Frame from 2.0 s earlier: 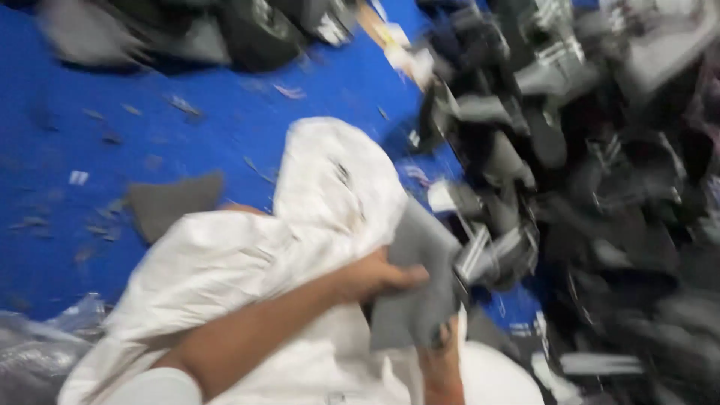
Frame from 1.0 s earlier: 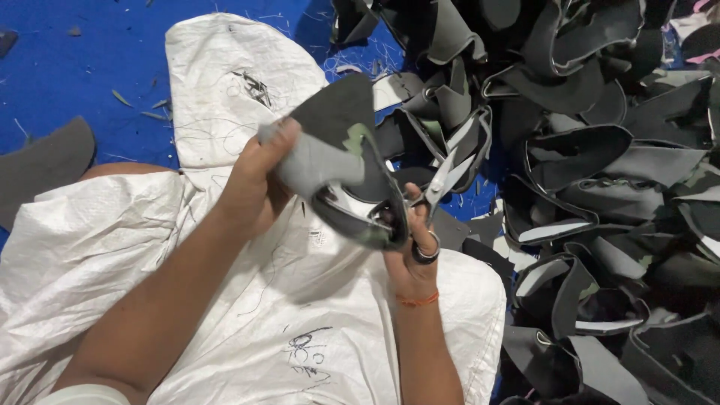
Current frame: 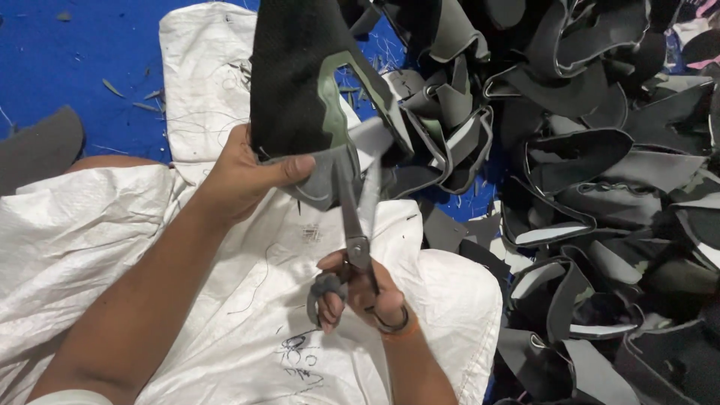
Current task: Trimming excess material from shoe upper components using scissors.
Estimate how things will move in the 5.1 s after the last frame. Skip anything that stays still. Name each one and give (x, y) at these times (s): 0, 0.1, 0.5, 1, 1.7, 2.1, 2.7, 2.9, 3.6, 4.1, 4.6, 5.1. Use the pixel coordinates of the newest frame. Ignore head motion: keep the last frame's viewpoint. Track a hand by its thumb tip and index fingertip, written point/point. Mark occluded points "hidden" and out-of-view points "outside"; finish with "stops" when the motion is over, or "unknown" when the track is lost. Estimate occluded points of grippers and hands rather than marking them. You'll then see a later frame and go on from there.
large metal scissors: (358, 247) (356, 244) (416, 222) (448, 207) (479, 220) (486, 211) (457, 202) (444, 203) (415, 184) (446, 199) (466, 199) (498, 230)
black and grey shoe upper: (315, 101) (324, 106) (315, 92) outside hidden hidden hidden hidden hidden hidden hidden hidden
black and grey shoe upper: (405, 169) (405, 169) (405, 169) (405, 169) (387, 159) (380, 154) (373, 164) (376, 166) (385, 164) (406, 163) (376, 160) (339, 157)
black and grey shoe upper: hidden hidden hidden hidden hidden hidden (445, 135) (445, 135) (445, 135) (428, 120) (404, 142) (373, 153)
black and grey shoe upper: hidden hidden hidden hidden hidden hidden hidden hidden hidden hidden (410, 202) (444, 178)
left hand: (306, 164)/(311, 136) (305, 168)/(310, 137) (283, 129)/(296, 121) outside (335, 186)/(370, 164) (345, 175)/(330, 149) (339, 180)/(329, 167) (335, 180)/(327, 178) (343, 171)/(340, 172) (363, 169)/(383, 127) unknown
right hand: (401, 301)/(328, 259) (401, 290)/(325, 262) (377, 269)/(377, 237) (418, 229)/(424, 198) (431, 231)/(443, 206) (445, 213)/(454, 193) (425, 203)/(439, 191) (419, 205)/(428, 193) (383, 208)/(400, 186) (394, 212)/(429, 198) (421, 246)/(423, 209) (479, 236)/(477, 211)

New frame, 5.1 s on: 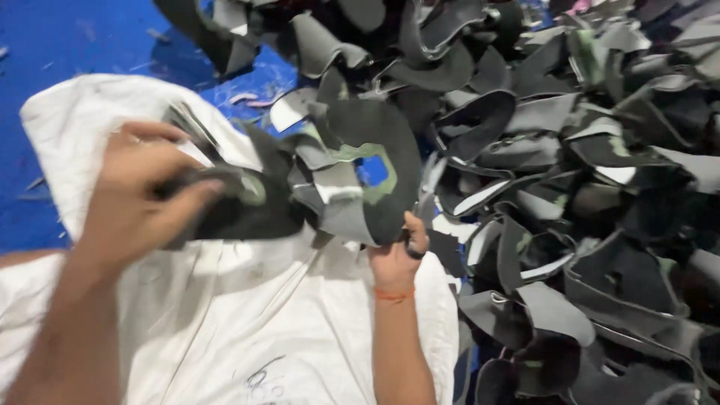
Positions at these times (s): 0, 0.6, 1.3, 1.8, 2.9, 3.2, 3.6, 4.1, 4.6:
large metal scissors: (425, 202) (407, 191) (382, 262) (308, 294) (362, 274) (352, 274) (430, 292) (372, 239) (372, 219)
black and grey shoe upper: (231, 191) (189, 214) stops
black and grey shoe upper: (287, 169) (273, 172) (197, 143) (211, 172) stops
black and grey shoe upper: (362, 171) (339, 169) (306, 156) (307, 236) (315, 244) (312, 249) (341, 151) (335, 169) (322, 191)
left hand: (213, 190)/(201, 175) (259, 202)/(266, 164) (244, 185)/(248, 178) (294, 202)/(290, 207) (205, 156)/(209, 145) (285, 211)/(294, 207) (314, 222)/(310, 213) (339, 232)/(342, 215) (348, 250)/(343, 200)
right hand: (409, 214)/(402, 191) (376, 222)/(382, 197) (353, 295)/(351, 266) (324, 325)/(290, 304) (350, 294)/(347, 291) (338, 297)/(339, 291) (370, 314)/(407, 264) (362, 246)/(375, 226) (357, 238)/(365, 217)

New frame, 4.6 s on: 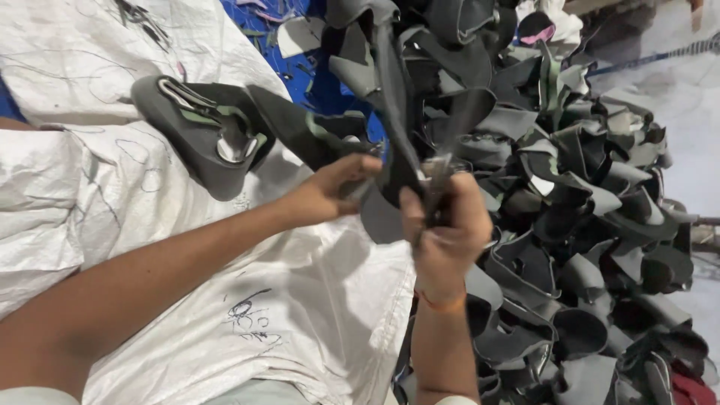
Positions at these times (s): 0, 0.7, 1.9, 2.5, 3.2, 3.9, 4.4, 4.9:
large metal scissors: (436, 180) (422, 236) (350, 249) (362, 254) (412, 216) (467, 215) (470, 226) (355, 259)
black and grey shoe upper: (315, 129) (324, 199) (327, 200) (316, 200) (367, 200) (397, 185) (364, 151) (348, 77)
black and grey shoe upper: (391, 141) (326, 68) stops
left hand: (366, 206)/(376, 157) (305, 188)/(316, 187) (316, 171)/(346, 152) (301, 178)/(275, 163) (375, 180)/(370, 149) (362, 169)/(360, 161) (362, 183)/(347, 78) (323, 148)/outside
right hand: (411, 195)/(434, 176) (386, 247)/(406, 235) (355, 277)/(367, 259) (346, 280)/(359, 267) (373, 242)/(389, 225) (407, 231)/(428, 215) (404, 238)/(424, 217) (393, 307)/(319, 285)

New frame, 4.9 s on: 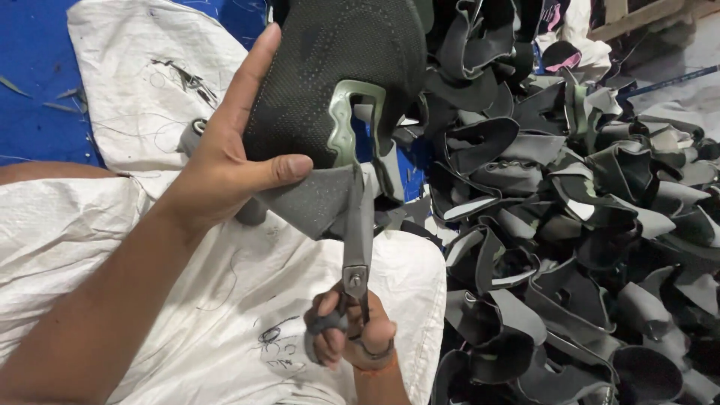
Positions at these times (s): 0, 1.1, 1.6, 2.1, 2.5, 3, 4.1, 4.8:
large metal scissors: (356, 279) (441, 206) (415, 211) (368, 250) (352, 250) (363, 267) (342, 255) (419, 209)
black and grey shoe upper: (332, 113) (364, 214) (339, 234) (312, 155) (337, 179) (304, 157) (303, 178) (348, 193)
left hand: (311, 174)/(275, 44) (309, 284)/(360, 234) (299, 194)/(356, 210) (267, 111)/(332, 97) (268, 120)/(339, 109) (258, 108)/(325, 99) (278, 125)/(314, 118) (304, 224)/(339, 192)
right hand: (395, 324)/(324, 307) (388, 228)/(399, 209) (405, 231)/(426, 192) (424, 312)/(329, 264) (397, 300)/(318, 273) (415, 312)/(325, 298) (368, 311)/(313, 285) (368, 239)/(386, 209)

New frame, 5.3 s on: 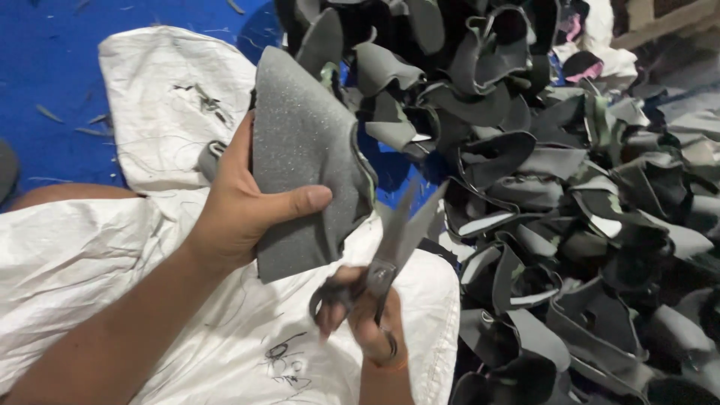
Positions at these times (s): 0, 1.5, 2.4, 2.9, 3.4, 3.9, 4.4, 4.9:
large metal scissors: (380, 276) (349, 299) (382, 288) (397, 254) (430, 236) (407, 216) (397, 224) (404, 206)
black and grey shoe upper: (212, 160) (212, 160) (212, 160) (212, 160) (212, 160) (212, 160) (286, 214) (367, 238)
black and grey shoe upper: (306, 169) (299, 185) (296, 173) (353, 189) (363, 209) outside outside hidden
left hand: (322, 193)/(299, 109) (303, 214)/(310, 127) (289, 187)/(296, 118) (290, 224)/(314, 191) (312, 224)/(309, 177) outside (304, 224)/(276, 205) (297, 308)/(303, 303)
right hand: (372, 328)/(343, 276) (365, 349)/(321, 315) (354, 325)/(342, 297) (378, 263)/(366, 238) (383, 261)/(388, 248) (375, 229)/(384, 209) (363, 234)/(370, 215) (364, 242)/(373, 211)

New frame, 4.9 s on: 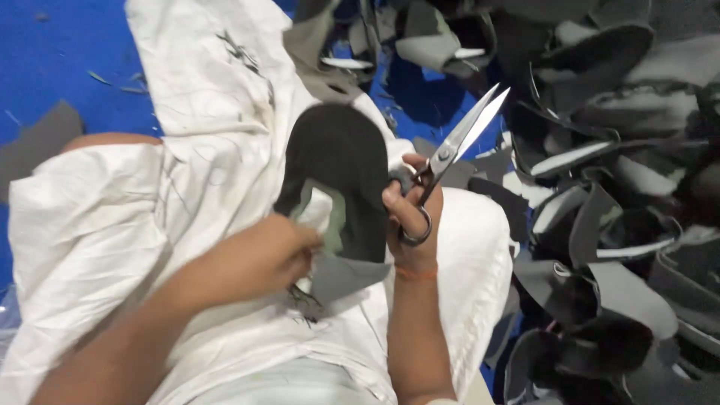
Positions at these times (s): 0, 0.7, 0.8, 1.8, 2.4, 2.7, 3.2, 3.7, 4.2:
large metal scissors: (442, 155) (401, 163) (391, 162) (389, 162) (394, 163) (399, 163) (421, 157) (421, 152) (388, 169)
black and grey shoe upper: (335, 202) (324, 163) (325, 160) (314, 166) (320, 155) (323, 160) (332, 156) (320, 143) (245, 197)
left hand: (308, 268)/(317, 263) (308, 206)/(304, 211) (303, 205)/(296, 207) (273, 176)/(279, 188) (293, 188)/(293, 197) (245, 166)/(240, 176) (255, 185)/(253, 171) (312, 227)/(340, 182) (321, 241)/(339, 186)
right hand: (389, 199)/(405, 161) (356, 213)/(370, 163) (343, 208)/(353, 171) (338, 204)/(353, 175) (342, 201)/(356, 168) (348, 199)/(361, 167) (389, 189)/(391, 161) (414, 183)/(380, 165) (352, 193)/(336, 175)

